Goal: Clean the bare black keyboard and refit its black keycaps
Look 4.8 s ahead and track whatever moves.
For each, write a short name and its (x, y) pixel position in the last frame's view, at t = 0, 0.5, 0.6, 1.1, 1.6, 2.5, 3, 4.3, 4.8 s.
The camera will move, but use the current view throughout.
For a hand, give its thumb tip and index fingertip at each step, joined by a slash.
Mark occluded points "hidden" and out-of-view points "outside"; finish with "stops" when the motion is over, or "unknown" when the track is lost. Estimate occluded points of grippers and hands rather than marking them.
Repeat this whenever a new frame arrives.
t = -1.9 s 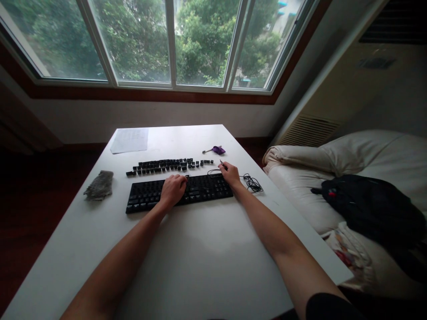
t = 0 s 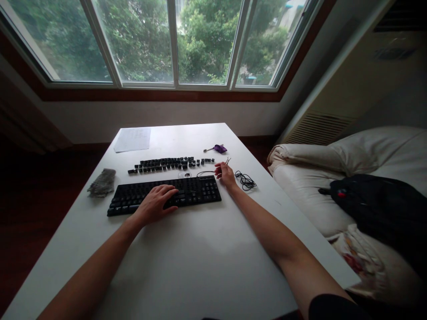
wire keycap puller: (227, 163) (220, 168) (217, 167) (215, 168) (210, 170) (202, 170) (203, 170) (189, 178) (190, 178)
left hand: (177, 207)/(180, 192) (174, 206)/(178, 191) (173, 205)/(177, 191) (173, 205)/(177, 191) (173, 204)/(177, 191) (172, 200)/(176, 187) (172, 196)/(173, 185) (175, 193)/(178, 189) (176, 194)/(179, 190)
right hand: (224, 162)/(217, 167) (222, 161)/(218, 163) (219, 162)/(216, 162) (215, 165)/(213, 170) (213, 167)/(211, 167) (205, 171)/(203, 170) (205, 173)/(205, 174) (187, 185)/(188, 182) (187, 184)/(187, 182)

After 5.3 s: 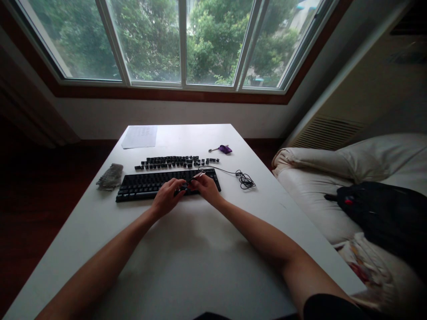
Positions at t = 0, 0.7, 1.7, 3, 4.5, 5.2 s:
wire keycap puller: (197, 176) (197, 179) (189, 185) (213, 157) (215, 151) (212, 165)
black keycap: hidden hidden (185, 188) (210, 160) stops
left hand: (184, 192)/(186, 184) (182, 194)/(185, 190) (183, 195)/(184, 192) (176, 194)/(180, 185) stops
right hand: (193, 182)/(194, 180) (194, 182)/(196, 180) (185, 194)/(188, 192) (212, 164)/(213, 163) (212, 153)/(210, 159) (211, 162)/(210, 162)

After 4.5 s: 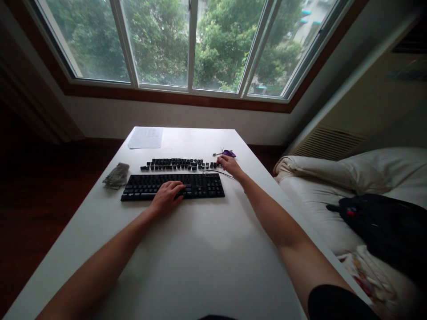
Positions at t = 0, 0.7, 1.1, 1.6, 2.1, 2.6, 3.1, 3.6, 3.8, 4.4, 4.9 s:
wire keycap puller: (222, 156) (218, 170) (218, 169) (217, 173) (220, 175) (224, 172) (201, 178) (195, 180) (196, 180) (201, 179) (203, 180)
right hand: (219, 158)/(217, 163) (218, 166)/(217, 167) (217, 166)/(216, 167) (215, 170)/(215, 171) (222, 174)/(221, 174) (228, 169)/(227, 170) (203, 178)/(201, 178) (196, 182)/(195, 182) (197, 182)/(196, 181) (200, 178)/(199, 180) (201, 179)/(201, 183)

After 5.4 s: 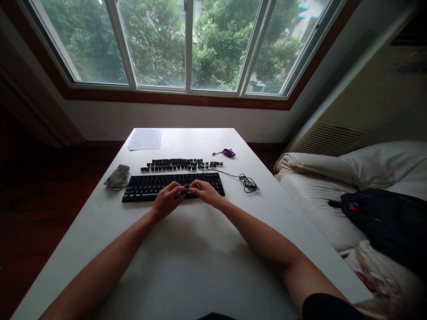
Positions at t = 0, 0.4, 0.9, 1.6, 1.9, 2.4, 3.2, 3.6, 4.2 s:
wire keycap puller: (192, 187) (192, 188) (194, 187) (221, 163) (224, 159) (222, 163) (226, 156) (225, 169) (221, 173)
black keycap: hidden hidden (186, 192) (213, 165) (220, 165) (220, 167) hidden hidden (222, 170)
left hand: (184, 195)/(185, 191) (185, 196)/(188, 189) (185, 196)/(188, 193) (181, 193)/(184, 183) (181, 196)/(185, 190) stops
right hand: (190, 190)/(191, 191) (188, 193)/(188, 192) (188, 193)/(190, 194) (214, 165)/(216, 167) (221, 165)/(223, 165) (219, 168)/(221, 168) (225, 154)/(223, 162) (225, 163)/(224, 169) (219, 175)/(220, 178)

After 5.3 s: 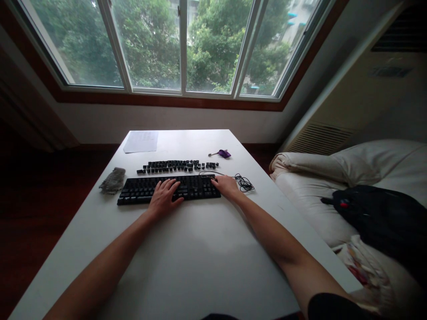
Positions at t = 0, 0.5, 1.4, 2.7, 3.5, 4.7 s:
black keyboard: (170, 189) (170, 190) (169, 188) (173, 199) (184, 199) (188, 193)
wire keycap puller: (215, 178) (215, 178) (220, 165) (230, 189) (226, 223) (153, 176)
left hand: (182, 198)/(181, 183) (182, 198)/(181, 185) (182, 197)/(181, 185) (182, 212)/(185, 192) (193, 211)/(193, 192) (138, 185)/(139, 185)
right hand: (211, 180)/(216, 183) (212, 179)/(216, 181) (218, 165)/(223, 168) (236, 193)/(233, 192) (236, 225)/(230, 225) (152, 179)/(151, 177)

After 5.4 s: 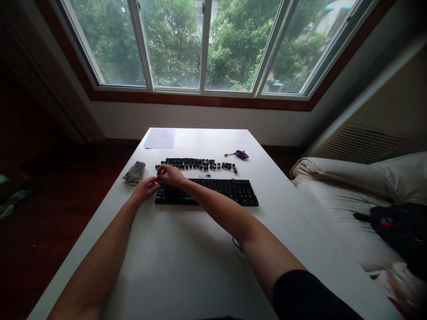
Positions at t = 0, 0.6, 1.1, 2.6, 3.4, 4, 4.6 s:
wire keycap puller: (159, 176) (162, 179) (170, 181) (172, 175) (168, 180) (166, 183) (167, 183)
left hand: (160, 186)/(161, 182) (161, 186)/(161, 182) (160, 186)/(161, 184) (161, 192)/(160, 191) stops
right hand: (159, 177)/(159, 175) (162, 184)/(164, 182) (169, 182)/(170, 180) (171, 176)/(169, 172) unknown

